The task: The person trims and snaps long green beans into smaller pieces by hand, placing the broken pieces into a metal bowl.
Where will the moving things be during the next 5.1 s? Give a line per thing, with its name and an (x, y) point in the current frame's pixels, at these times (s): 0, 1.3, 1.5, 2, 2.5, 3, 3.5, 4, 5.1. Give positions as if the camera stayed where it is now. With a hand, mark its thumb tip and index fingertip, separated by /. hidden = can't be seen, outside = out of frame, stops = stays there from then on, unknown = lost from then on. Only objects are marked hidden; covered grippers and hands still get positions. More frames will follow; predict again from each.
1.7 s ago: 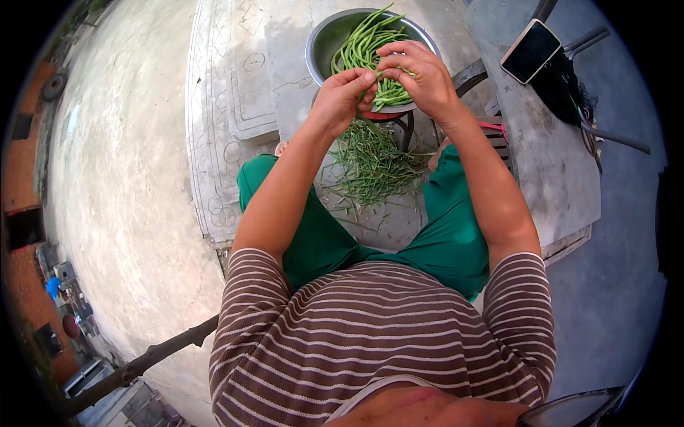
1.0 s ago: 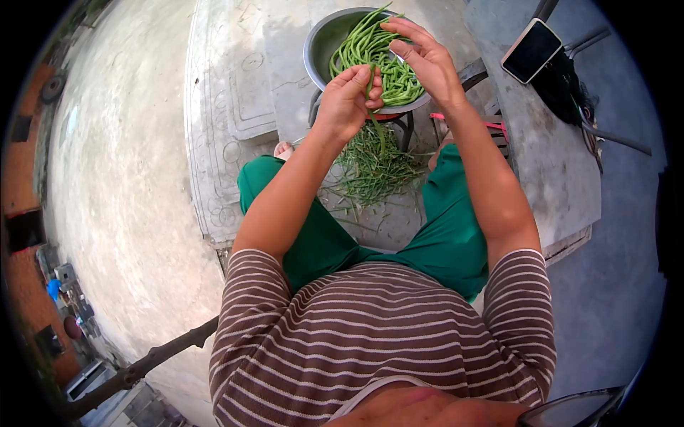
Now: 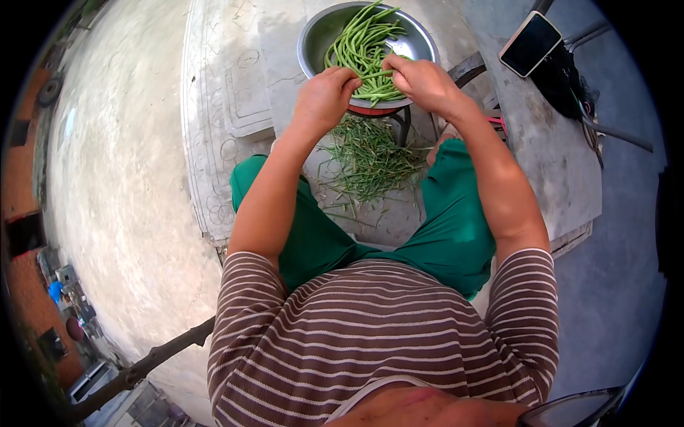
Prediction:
long green bean: (371, 76) (377, 85) (373, 85) (375, 77) (369, 79) (376, 82) (366, 58) (376, 60) hidden
left hand: (359, 82)/(353, 77) (375, 88)/(368, 85) (375, 90)/(366, 86) (375, 85)/(367, 85) (368, 79)/(363, 77) (372, 88)/(367, 90) (360, 50)/(368, 49) (369, 60)/(372, 69) (378, 106)/(376, 104)
right hand: (398, 75)/(390, 70) (403, 49)/(395, 51) (378, 84)/(377, 90) (383, 72)/(384, 74) (408, 43)/(401, 48) (376, 84)/(383, 87) (370, 62)/(368, 52) (384, 56)/(384, 50) (368, 84)/(364, 79)

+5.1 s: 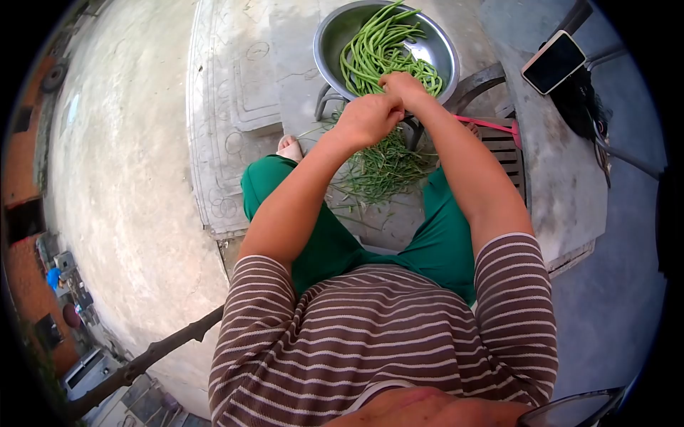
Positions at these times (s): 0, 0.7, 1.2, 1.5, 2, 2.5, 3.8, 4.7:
long green bean: hidden (404, 37) (422, 46) (368, 101) (349, 113) (388, 70) (398, 70) (379, 128)
left hand: (398, 116)/(395, 113) (373, 91)/(370, 90) (352, 65)/(362, 57) (347, 39)/(366, 41) (362, 47)/(379, 46) (382, 82)/(395, 75) (392, 47)/(398, 49) (409, 84)/(412, 86)
right hand: (385, 89)/(381, 83) (404, 28)/(399, 22) (425, 41)/(418, 27) (409, 134)/(395, 124) (392, 156)/(381, 145) (442, 61)/(437, 55) (417, 68)/(411, 76) (421, 74)/(413, 67)

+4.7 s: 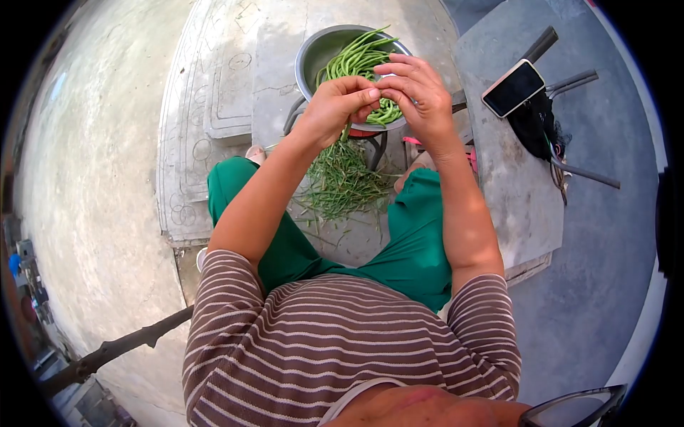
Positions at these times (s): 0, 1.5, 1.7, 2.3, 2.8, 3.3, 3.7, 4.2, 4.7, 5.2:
long green bean: (347, 128) (373, 90) (347, 118) (357, 110) (349, 112) (365, 88) (357, 93) (366, 83) (364, 92) (351, 120)
left hand: (378, 93)/(380, 95) (368, 90)/(372, 94) (366, 87)/(370, 90) (365, 81)/(375, 83) (361, 83)/(373, 91) (360, 90)/(363, 93) (347, 98)/(343, 94) (359, 87)/(354, 88) (368, 86)/(375, 96) (361, 79)/(374, 87)
right hand: (389, 86)/(383, 78) (380, 89)/(381, 80) (373, 84)/(374, 80) (413, 57)/(399, 49) (387, 69)/(386, 65) (376, 92)/(376, 89) (376, 92)/(378, 95) (404, 61)/(391, 59) (384, 74)/(391, 69) (377, 79)/(383, 78)

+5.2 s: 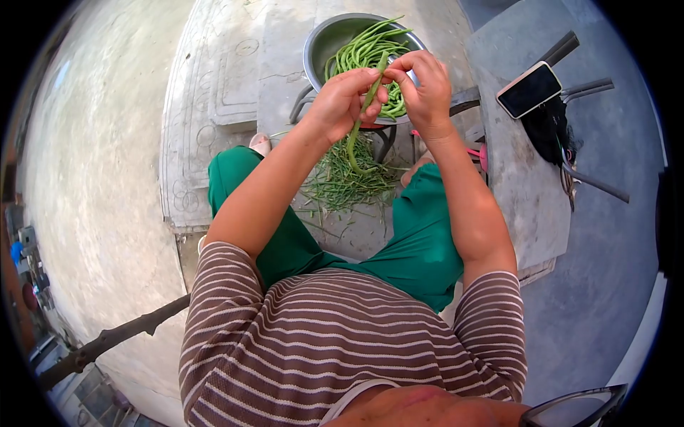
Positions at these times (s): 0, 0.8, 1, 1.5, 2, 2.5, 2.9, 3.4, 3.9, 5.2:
long green bean: (361, 113) (385, 80) (367, 101) (344, 105) (343, 94) (381, 89) (382, 84) (367, 98) (368, 104) (348, 99)
left hand: (374, 70)/(387, 79) (385, 78)/(392, 74) (382, 75)/(387, 76) (341, 48)/(352, 51) (352, 66)/(357, 54) (377, 95)/(376, 91) (380, 89)/(377, 84) (377, 76)/(380, 73) (372, 75)/(378, 73) (358, 78)/(366, 58)
right hand: (390, 71)/(397, 71) (402, 72)/(407, 67) (395, 75)/(400, 72) (363, 115)/(371, 111) (370, 117)/(364, 105) (398, 90)/(398, 78) (387, 87)/(389, 80) (402, 63)/(394, 60) (392, 73)/(397, 66) (352, 131)/(350, 115)

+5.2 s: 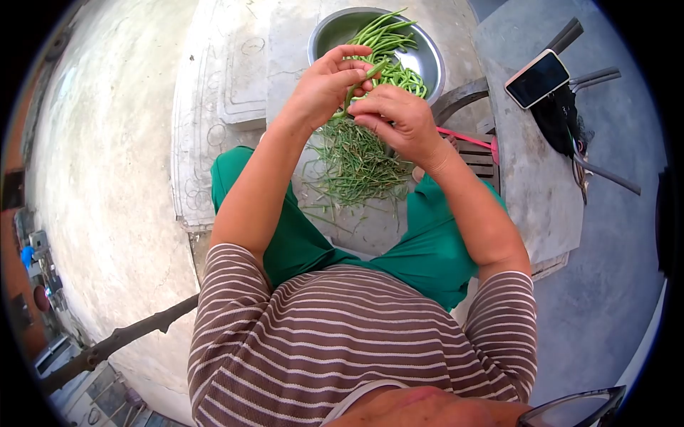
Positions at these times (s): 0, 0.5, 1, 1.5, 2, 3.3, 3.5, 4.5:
long green bean: (352, 92) (388, 79) (379, 92) (376, 97) (360, 111) (363, 107) (363, 105) (325, 86)
left hand: (361, 71)/(369, 51) (383, 82)/(385, 80) (385, 68)/(391, 67) (379, 65)/(390, 67) (381, 72)/(386, 81) (379, 65)/(390, 68) (377, 65)/(385, 67) (337, 53)/(351, 48)
right hand: (357, 125)/(354, 108) (401, 79)/(402, 70) (401, 58)/(397, 54) (394, 67)/(394, 60) (405, 69)/(406, 60) (408, 41)/(408, 27) (395, 58)/(396, 51) (362, 175)/(333, 165)

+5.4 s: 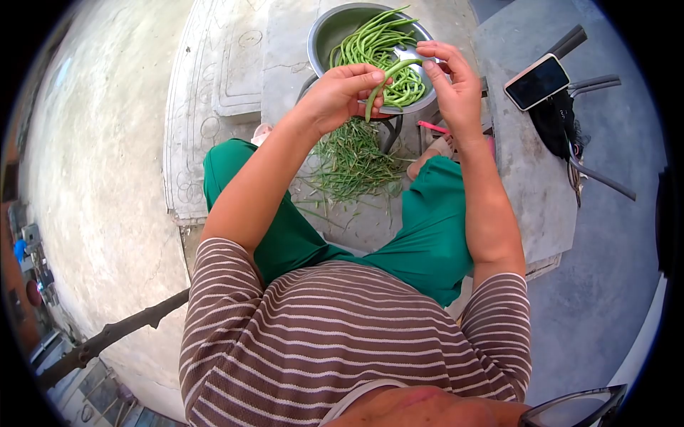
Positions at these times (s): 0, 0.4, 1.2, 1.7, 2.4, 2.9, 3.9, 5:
long green bean: (383, 79) (392, 76) (383, 81) (384, 88) (340, 50) (369, 71) hidden hidden
left hand: (381, 73)/(389, 81) (391, 79)/(389, 78) (379, 59)/(391, 67) (380, 64)/(387, 65) (326, 37)/(330, 36) (368, 69)/(366, 55) (366, 20)/(369, 18) (315, 14)/(323, 9)
right hand: (427, 59)/(423, 50) (398, 76)/(398, 71) (421, 35)/(423, 22) (395, 61)/(401, 58) (363, 165)/(364, 163) (389, 88)/(389, 91) (373, 105)/(373, 111) (369, 50)/(372, 47)

